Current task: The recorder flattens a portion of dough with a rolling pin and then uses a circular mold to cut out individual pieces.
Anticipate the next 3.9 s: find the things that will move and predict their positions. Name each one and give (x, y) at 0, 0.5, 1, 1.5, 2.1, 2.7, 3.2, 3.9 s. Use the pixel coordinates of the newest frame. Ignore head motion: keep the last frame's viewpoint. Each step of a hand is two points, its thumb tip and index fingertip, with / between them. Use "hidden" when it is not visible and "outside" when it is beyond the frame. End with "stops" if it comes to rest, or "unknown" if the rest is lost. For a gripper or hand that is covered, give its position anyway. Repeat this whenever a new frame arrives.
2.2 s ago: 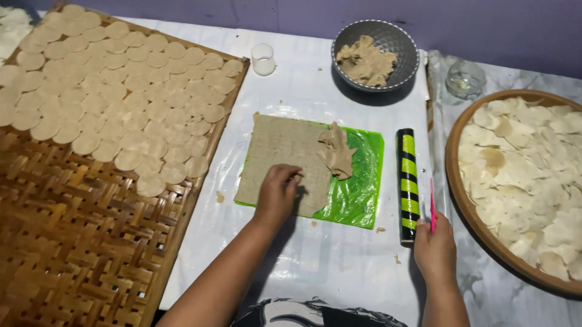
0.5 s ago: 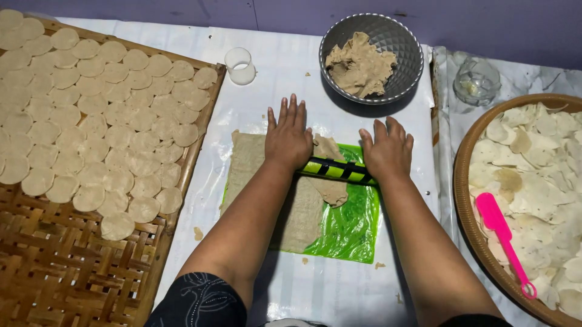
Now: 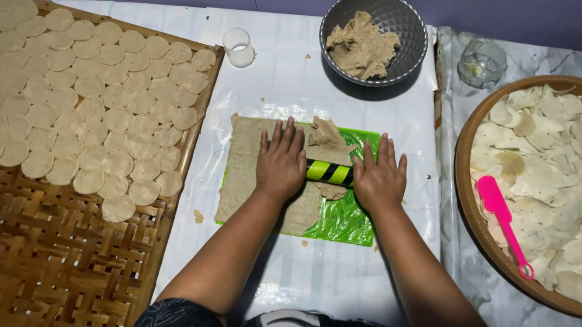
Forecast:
green and black striped rolling pin: (327, 173) (334, 186) (319, 199) (315, 222) (319, 181) (321, 134) (318, 122) (315, 138)
left hand: (301, 154)/(298, 130) (308, 141)/(297, 111) (294, 173)/(291, 144) (287, 197)/(281, 171) (283, 188)/(288, 164) (286, 107)/(282, 73) (284, 78)/(280, 59) (289, 115)/(280, 94)
right hand: (355, 160)/(368, 142) (371, 150)/(382, 133) (357, 185)/(365, 164) (348, 218)/(354, 193) (359, 202)/(353, 177) (347, 109)/(365, 89) (353, 138)/(353, 116) (345, 125)/(361, 114)

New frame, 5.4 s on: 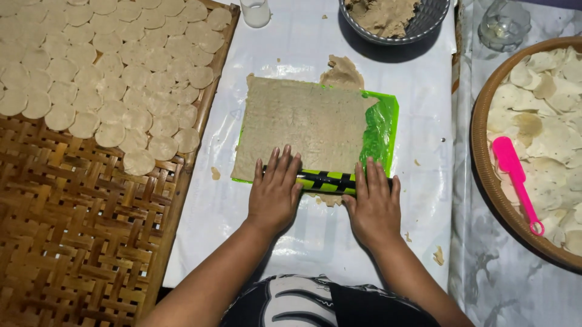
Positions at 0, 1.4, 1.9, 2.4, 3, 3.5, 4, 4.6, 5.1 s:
green and black striped rolling pin: (326, 182) (284, 120) (276, 127) (276, 127) (276, 127) (282, 112) (280, 101) (277, 97) (276, 104)
pink spatula: (517, 183) (349, 210) (376, 217) (353, 229) (375, 172) (394, 100) (365, 87) (374, 82) (395, 129)
small dough scrap: (327, 199) (327, 199) (327, 199) (324, 206) (348, 147) stops
large ragged dough scrap: (343, 74) (343, 74) (343, 74) (343, 74) (343, 74) (343, 74) (343, 74) (340, 74) (367, 106)
left hand: (299, 185)/(296, 154) (266, 151)/(249, 120) (293, 217)/(294, 202) (307, 224)/(312, 213) (293, 207)/(297, 188) (275, 143)/(264, 115) (267, 139)/(250, 117) (266, 138)/(248, 115) (264, 146)/(249, 120)
right hand: (344, 195)/(360, 164) (338, 214)/(340, 208) (365, 219)/(366, 215) (346, 226)/(351, 225) (381, 179)/(375, 157) (390, 104)/(387, 99) (362, 89)/(357, 84) (361, 75)/(366, 82) (387, 127)/(388, 131)

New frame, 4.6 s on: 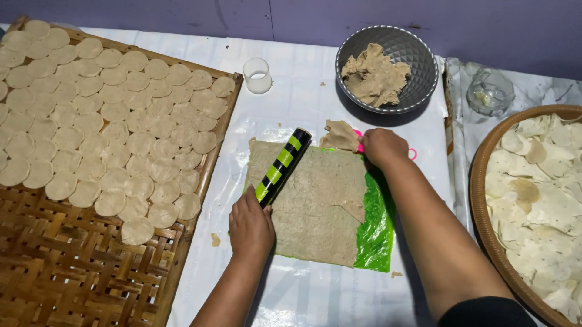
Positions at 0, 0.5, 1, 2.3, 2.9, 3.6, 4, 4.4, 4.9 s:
green and black striped rolling pin: (279, 170) (279, 177) (295, 179) (362, 187) (363, 213) (357, 207) (353, 215) (356, 223) (352, 264)
pink spatula: (375, 145) (400, 193) (400, 223) (532, 254) stops
large ragged dough scrap: (340, 136) (370, 171) (369, 210) (369, 210) hidden hidden hidden hidden hidden
left hand: (268, 208)/(250, 185) (266, 217)/(251, 190) (273, 222)/(262, 192) (342, 157)/(340, 132) (328, 214)/(334, 190) (331, 177)/(329, 156) (323, 200)/(319, 175) (329, 185)/(319, 158) (318, 258)/(315, 230)
right hand: (361, 140)/(366, 145) (391, 192)/(392, 196) (413, 258)/(402, 219) (393, 159)/(400, 141) (386, 234)/(397, 201) (388, 186)/(400, 170) (380, 207)/(393, 187) (387, 192)/(401, 174) (376, 266)/(395, 236)

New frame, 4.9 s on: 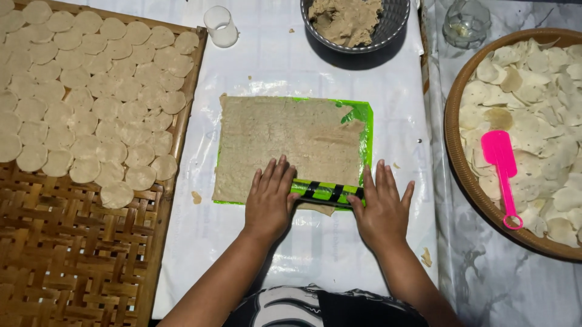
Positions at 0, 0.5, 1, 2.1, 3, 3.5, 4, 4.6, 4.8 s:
green and black striped rolling pin: (326, 193) (331, 180) (330, 139) (329, 122) (334, 86) (329, 107) (329, 90) (322, 161) (319, 174)
left hand: (295, 193)/(291, 168) (283, 176)/(293, 156) (305, 117)/(299, 97) (304, 116)/(296, 93) (305, 51)/(298, 31) (304, 99)/(295, 80) (305, 63)/(294, 47) (293, 125)/(285, 95) (289, 151)/(287, 124)
right hand: (350, 196)/(367, 167) (368, 202)/(368, 177) (364, 126)/(375, 105) (341, 130)/(365, 107) (361, 108)/(364, 86) (350, 114)/(367, 90) (353, 110)/(359, 90) (346, 134)/(358, 112) (346, 159)/(355, 137)

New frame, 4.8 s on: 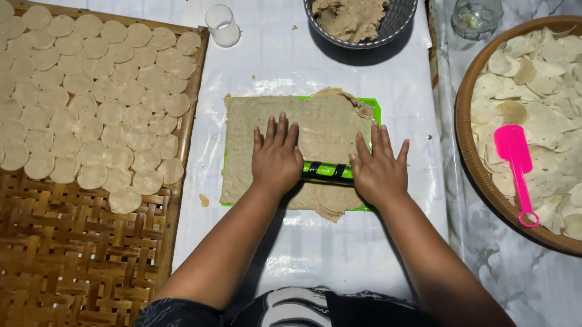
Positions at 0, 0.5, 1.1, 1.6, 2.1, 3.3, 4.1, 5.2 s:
green and black striped rolling pin: (326, 172) (328, 211) (321, 246) (282, 132) (277, 138) (276, 144) (276, 144) (278, 123)
pink spatula: (517, 172) (517, 172) (517, 172) (528, 170) (322, 216) (363, 252) (395, 181) (355, 102)
triangular dough scrap: hidden (332, 228) (332, 228) (332, 228) hidden (329, 232) (361, 169) (367, 170)
left hand: (295, 150)/(293, 123) (294, 219)/(286, 191) (304, 250)/(302, 225) (275, 163)/(258, 148) (261, 175)/(242, 150) (311, 263)/(319, 246) (301, 249)/(310, 233) (272, 158)/(279, 143)
right hand: (353, 156)/(361, 134) (350, 222)/(368, 190) (447, 194)/(452, 186) (532, 192)/(531, 182) (318, 227)/(319, 223) (359, 260)/(359, 251) (398, 195)/(395, 174) (354, 105)/(355, 101)

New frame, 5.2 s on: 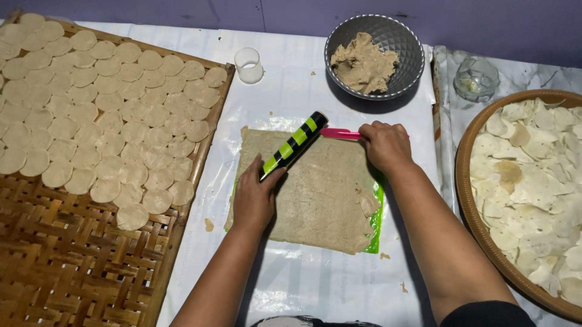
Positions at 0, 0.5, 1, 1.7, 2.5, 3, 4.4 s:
green and black striped rolling pin: (288, 151) (289, 147) (286, 146) (286, 143) (281, 142) (285, 147) (365, 218)
pink spatula: (361, 136) (408, 144) (414, 147) (427, 149) (415, 155) (391, 209) (523, 224)
thin dough strip: hidden (350, 135) (350, 135) (362, 135) (389, 145) hidden hidden
left hand: (278, 183)/(286, 170) (268, 181)/(276, 160) (268, 180)/(274, 160) (269, 178)/(273, 158) (266, 178)/(270, 158) (271, 182)/(263, 155) (330, 222)/(336, 194)
right hand: (361, 139)/(362, 135) (407, 148)/(407, 143) (414, 150)/(413, 144) (421, 144)/(427, 143) (416, 154)/(415, 157) (397, 228)/(395, 200) (416, 230)/(431, 189)

